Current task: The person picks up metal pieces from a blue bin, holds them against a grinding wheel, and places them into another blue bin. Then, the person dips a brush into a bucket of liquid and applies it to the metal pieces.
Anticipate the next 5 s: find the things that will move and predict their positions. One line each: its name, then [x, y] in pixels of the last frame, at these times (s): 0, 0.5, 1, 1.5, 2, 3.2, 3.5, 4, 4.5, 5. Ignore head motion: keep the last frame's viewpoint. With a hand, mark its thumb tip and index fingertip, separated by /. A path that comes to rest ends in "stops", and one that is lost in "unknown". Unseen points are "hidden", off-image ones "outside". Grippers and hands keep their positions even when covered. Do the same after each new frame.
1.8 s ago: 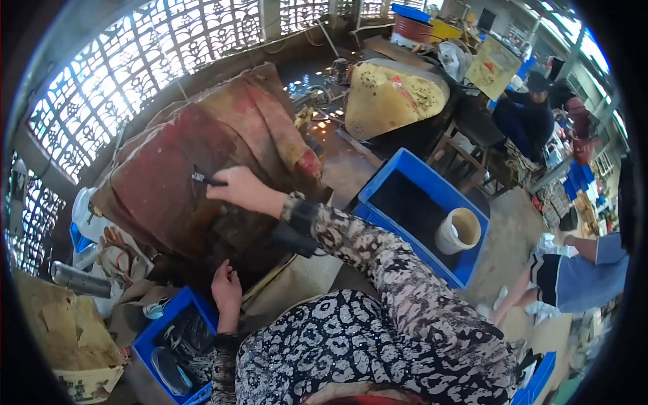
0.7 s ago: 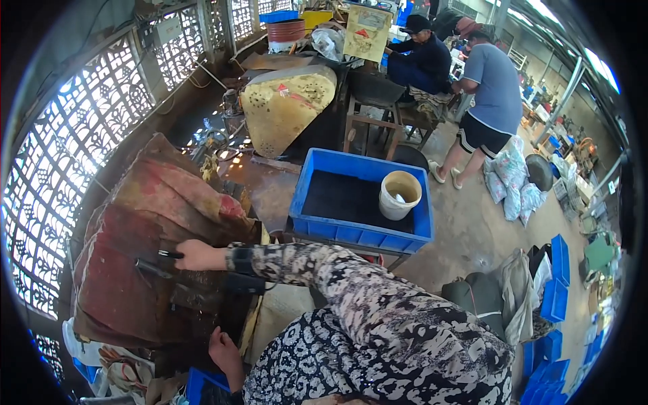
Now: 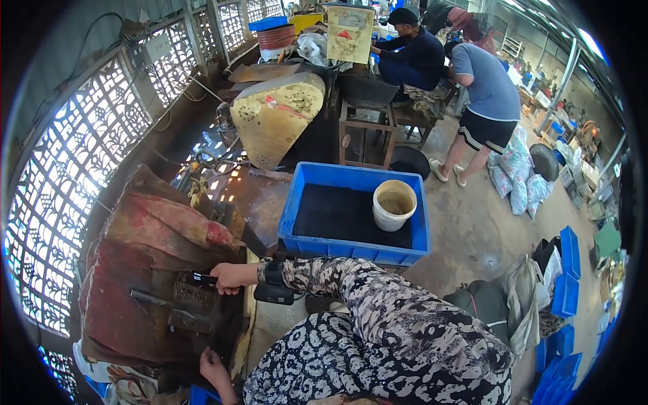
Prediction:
bundle of dark metal strips: [207, 278] [199, 281] [233, 283] [247, 278] [263, 278] [380, 239] [378, 221] [375, 217] [301, 222] [296, 216]
left hand: [214, 355]/[209, 349] [195, 296]/[196, 286] [222, 284]/[227, 277] [236, 280]/[237, 276] [253, 274]/[253, 275] [197, 317]/[190, 310] [192, 292]/[186, 284] [193, 279]/[188, 270] [197, 288]/[190, 280] [199, 286]/[192, 279]
right hand: [218, 287]/[214, 288] [213, 294]/[211, 295] [239, 290]/[235, 294] [263, 286]/[258, 286] [277, 289]/[278, 291] [386, 241]/[387, 240] [384, 228]/[386, 231] [378, 229]/[379, 233] [307, 241]/[312, 241] [301, 240]/[303, 238]

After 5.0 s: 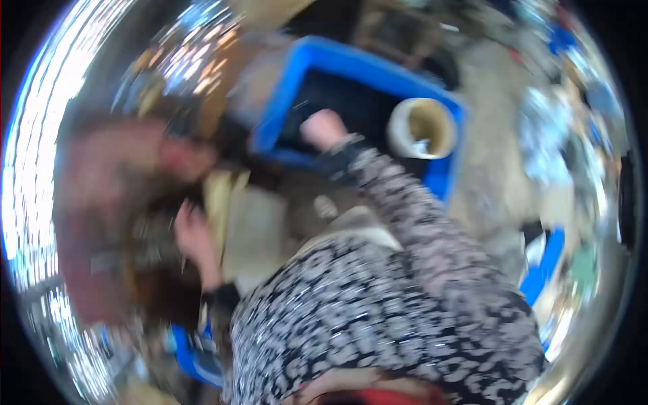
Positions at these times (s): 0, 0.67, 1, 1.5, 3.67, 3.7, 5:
bundle of dark metal strips: [303, 109] [361, 86] [349, 92] [359, 102] [320, 103] [320, 103] [330, 124]
left hand: [192, 215]/[183, 207] [214, 113]/[191, 107] [209, 117]/[185, 111] [204, 116]/[184, 111] [193, 177]/[163, 171] [196, 178]/[166, 171] [230, 176]/[193, 168]
right hand: [307, 139]/[310, 137] [360, 101]/[351, 109] [351, 108]/[342, 117] [355, 116]/[351, 126] [315, 110]/[315, 120] [316, 110]/[317, 120] [325, 124]/[339, 111]

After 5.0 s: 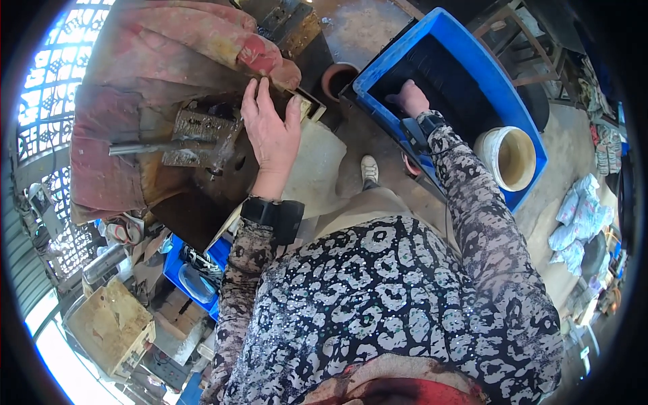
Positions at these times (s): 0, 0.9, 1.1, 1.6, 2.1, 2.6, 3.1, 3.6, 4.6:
left hand: [297, 100]/[264, 81] [272, 105]/[250, 87] [273, 97]/[253, 79] [267, 99]/[248, 81] [268, 96]/[247, 79] [265, 98]/[243, 82] [263, 100]/[241, 85] unknown
right hand: [390, 97]/[407, 92] [422, 136]/[433, 139] [416, 166]/[431, 162] [409, 182]/[436, 163] [410, 187]/[434, 163] [411, 187]/[433, 165] stops

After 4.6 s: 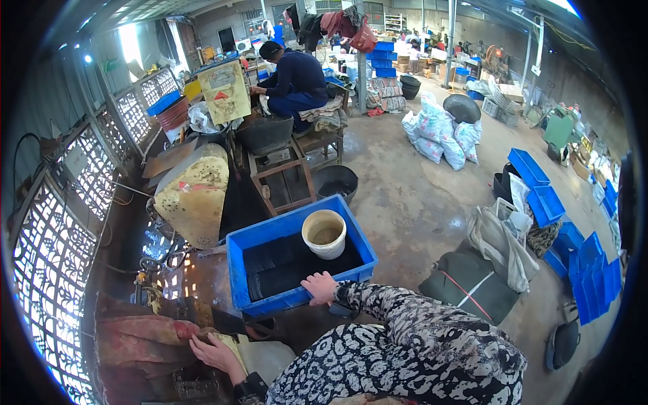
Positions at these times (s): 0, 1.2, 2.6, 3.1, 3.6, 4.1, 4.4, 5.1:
right hand: [314, 304]/[305, 285] [314, 303]/[306, 285] [246, 322]/[244, 312] [196, 362]/[196, 354] [169, 397]/[153, 370] [164, 367]/[161, 348] [164, 364]/[160, 346] [169, 358]/[165, 339]

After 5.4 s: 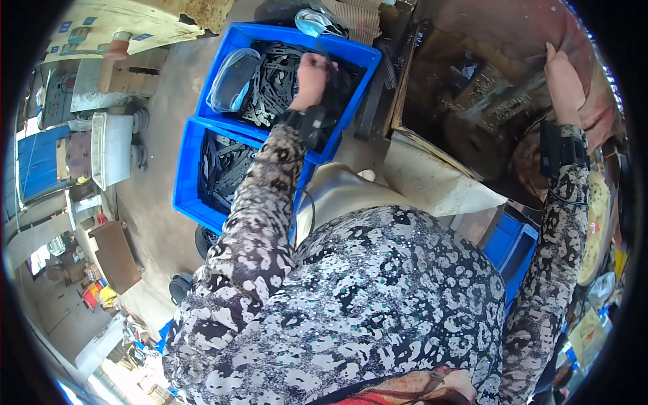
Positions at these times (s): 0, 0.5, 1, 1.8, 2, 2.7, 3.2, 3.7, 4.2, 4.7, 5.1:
bundle of dark metal strips: [329, 67] [380, 65] [415, 70] [411, 83] [421, 87] [444, 71] [434, 74] [426, 76] [464, 117] [432, 53] [425, 52]
bundle of dark metal strips: hidden hidden hidden hidden hidden hidden hidden hidden [486, 142] [486, 187] [477, 180]
hinged metal clamp with rod handle: [490, 100] hidden hidden hidden hidden [472, 125] [467, 131] stops
left hand: [321, 57]/[321, 59] [372, 68]/[375, 64] [406, 76]/[417, 62] [405, 87]/[409, 83] [411, 87]/[416, 80] [423, 77]/[435, 70] [422, 88]/[419, 80] [416, 85]/[409, 81] [458, 129]/[462, 124] [421, 65]/[436, 51] [410, 51]/[425, 47]
right hand: [546, 44]/[555, 57] [516, 28]/[525, 39] [490, 20]/[489, 19] [480, 13]/[481, 12] [481, 22]/[485, 21] [447, 157]/[462, 157] [426, 183]/[441, 176] [424, 177]/[438, 168] [498, 137]/[490, 141] [495, 175]/[490, 174] [469, 175]/[462, 181]

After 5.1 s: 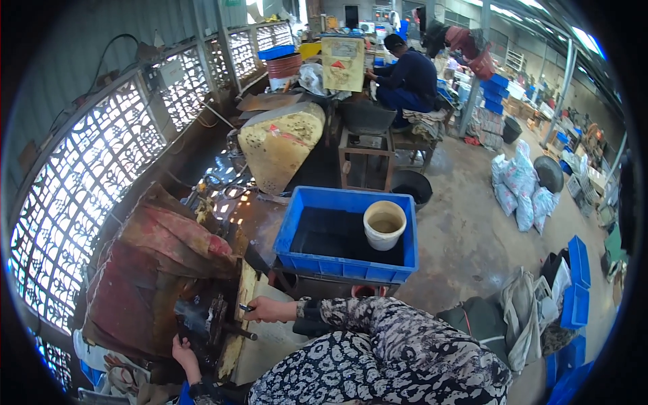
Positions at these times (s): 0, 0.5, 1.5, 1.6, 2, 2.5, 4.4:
bundle of dark metal strips: [181, 332] [190, 336] [206, 327] [202, 340] [204, 328] hidden hidden
bundle of dark metal strips: [249, 309] [251, 335] [259, 328] [253, 344] [284, 293] [322, 277] [357, 293]
hinged metal clamp with rod handle: [216, 320] [216, 320] [216, 320] [216, 320] [216, 320] [215, 320] [195, 314]
left hand: [183, 343]/[178, 332] [192, 341]/[189, 335] [205, 333]/[207, 321] [205, 339]/[207, 329] [208, 345]/[204, 330] [265, 338]/[262, 335] [139, 286]/[137, 289]
right hand: [245, 318]/[254, 321] [252, 346]/[254, 340] [260, 340]/[253, 335] [258, 347]/[254, 341] [279, 305]/[280, 302] [317, 282]/[320, 285] [351, 301]/[354, 302]

